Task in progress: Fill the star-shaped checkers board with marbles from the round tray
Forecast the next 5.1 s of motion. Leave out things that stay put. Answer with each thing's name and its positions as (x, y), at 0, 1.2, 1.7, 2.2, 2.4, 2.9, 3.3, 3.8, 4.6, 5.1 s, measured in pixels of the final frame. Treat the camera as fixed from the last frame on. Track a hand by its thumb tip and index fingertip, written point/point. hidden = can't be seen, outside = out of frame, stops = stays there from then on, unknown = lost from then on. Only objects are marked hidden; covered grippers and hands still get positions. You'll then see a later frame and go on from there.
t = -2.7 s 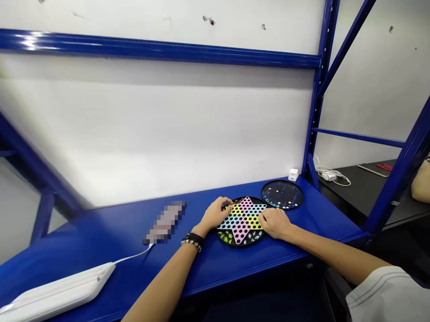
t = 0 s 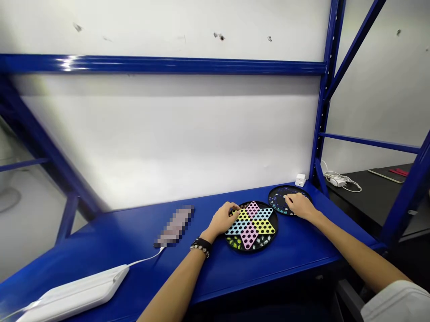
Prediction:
left hand: (238, 212)/(239, 211) (238, 211)/(241, 206) (247, 206)/(249, 205) (237, 208)/(236, 207) (237, 208)/(236, 209) (237, 206)/(230, 217) (250, 185)/(247, 197) (275, 194)/(275, 194) (230, 227)/(227, 222) (236, 216)/(233, 215)
right hand: (285, 199)/(289, 208) (275, 190)/(275, 202) (253, 200)/(257, 207) (249, 211)/(253, 212) (250, 212)/(254, 212) (251, 212)/(255, 214) (263, 186)/(256, 201) (269, 186)/(267, 193) (276, 188)/(279, 197) (254, 204)/(259, 209)

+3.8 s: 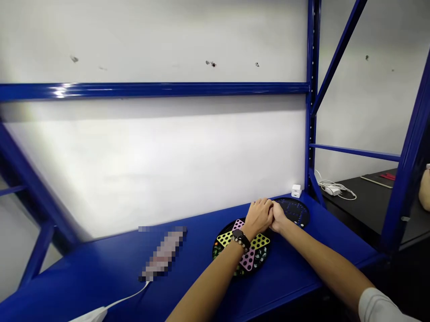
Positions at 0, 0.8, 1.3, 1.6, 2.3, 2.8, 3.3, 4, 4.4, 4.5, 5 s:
left hand: (272, 208)/(272, 208) (227, 248)/(223, 243) (233, 235)/(229, 234) (234, 235)/(227, 235) (232, 235)/(228, 236) (230, 238)/(230, 247) (231, 234)/(227, 248) (230, 229)/(227, 245) (227, 226)/(225, 243) (225, 225)/(224, 243) (269, 203)/(266, 214)
right hand: (266, 200)/(264, 207) (273, 201)/(277, 211) (251, 220)/(257, 225) (251, 220)/(257, 228) (251, 221)/(257, 227) (251, 221)/(258, 227) (252, 222)/(260, 229) (253, 224)/(260, 228) (253, 225)/(260, 229) (254, 226)/(259, 229) (274, 193)/(274, 202)

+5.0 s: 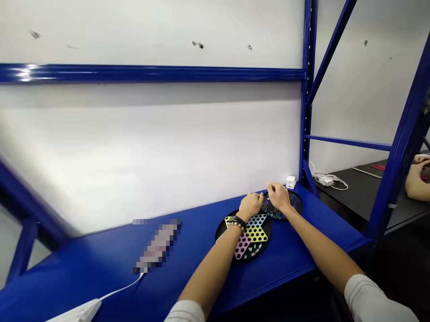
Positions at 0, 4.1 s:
left hand: (263, 195)/(260, 205) (196, 131)/(227, 148)
right hand: (268, 185)/(268, 194) (261, 195)/(265, 202)

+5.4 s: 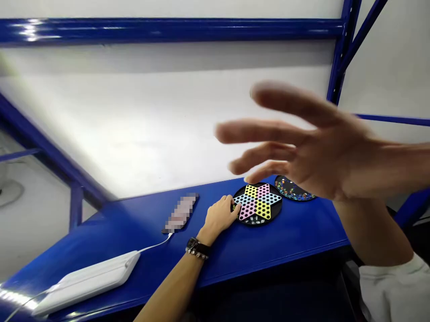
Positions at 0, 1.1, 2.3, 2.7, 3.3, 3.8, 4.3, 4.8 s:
left hand: (239, 204)/(233, 207) (240, 207)/(234, 208) (238, 207)/(234, 209) (236, 207)/(234, 213) (234, 191)/(232, 200) (250, 187)/(251, 186) (237, 206)/(234, 211) (242, 199)/(238, 211)

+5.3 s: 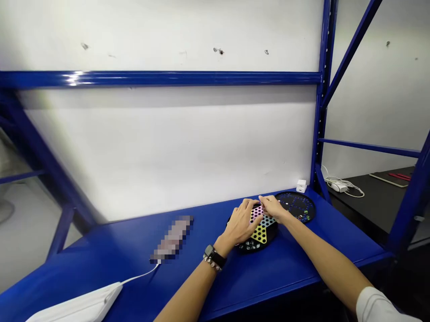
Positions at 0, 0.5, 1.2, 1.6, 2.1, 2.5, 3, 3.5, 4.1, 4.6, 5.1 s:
round black checkers board with colorful star: (255, 227) (252, 227) (242, 213) (245, 218) stops
left hand: (263, 214)/(261, 206) (244, 257)/(246, 238) (228, 216)/(224, 218) (230, 215)/(225, 216) (230, 217)/(228, 223) (230, 214)/(226, 222) (259, 207)/(258, 211) (237, 207)/(236, 210) (235, 214)/(231, 225) (237, 215)/(234, 224) (251, 206)/(252, 212)
right hand: (259, 196)/(262, 208) (283, 200)/(287, 200) (257, 216)/(264, 220) (247, 230)/(260, 232) (248, 231)/(261, 232) (246, 225)/(260, 228) (255, 199)/(255, 213) (255, 201)/(261, 208) (257, 202)/(262, 209) (257, 201)/(261, 210) (251, 203)/(253, 219)

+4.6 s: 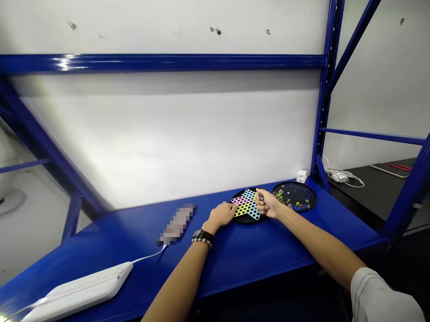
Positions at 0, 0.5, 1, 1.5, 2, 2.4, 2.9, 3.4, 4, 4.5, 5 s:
left hand: (237, 203)/(234, 211) (250, 194)/(251, 200) (254, 201)/(252, 190) (248, 202)/(246, 196) (252, 211)/(254, 202) (253, 211)/(254, 203) (253, 210)/(252, 200) (254, 207)/(251, 207) stops
right hand: (256, 190)/(260, 198) (250, 192)/(252, 206) (269, 180)/(274, 189) (279, 184)/(282, 189) (249, 209)/(247, 201) (250, 209)/(248, 200) (250, 207)/(249, 201) (289, 186)/(285, 185) (286, 195)/(279, 191) (280, 190)/(279, 190) (271, 189)/(272, 194)

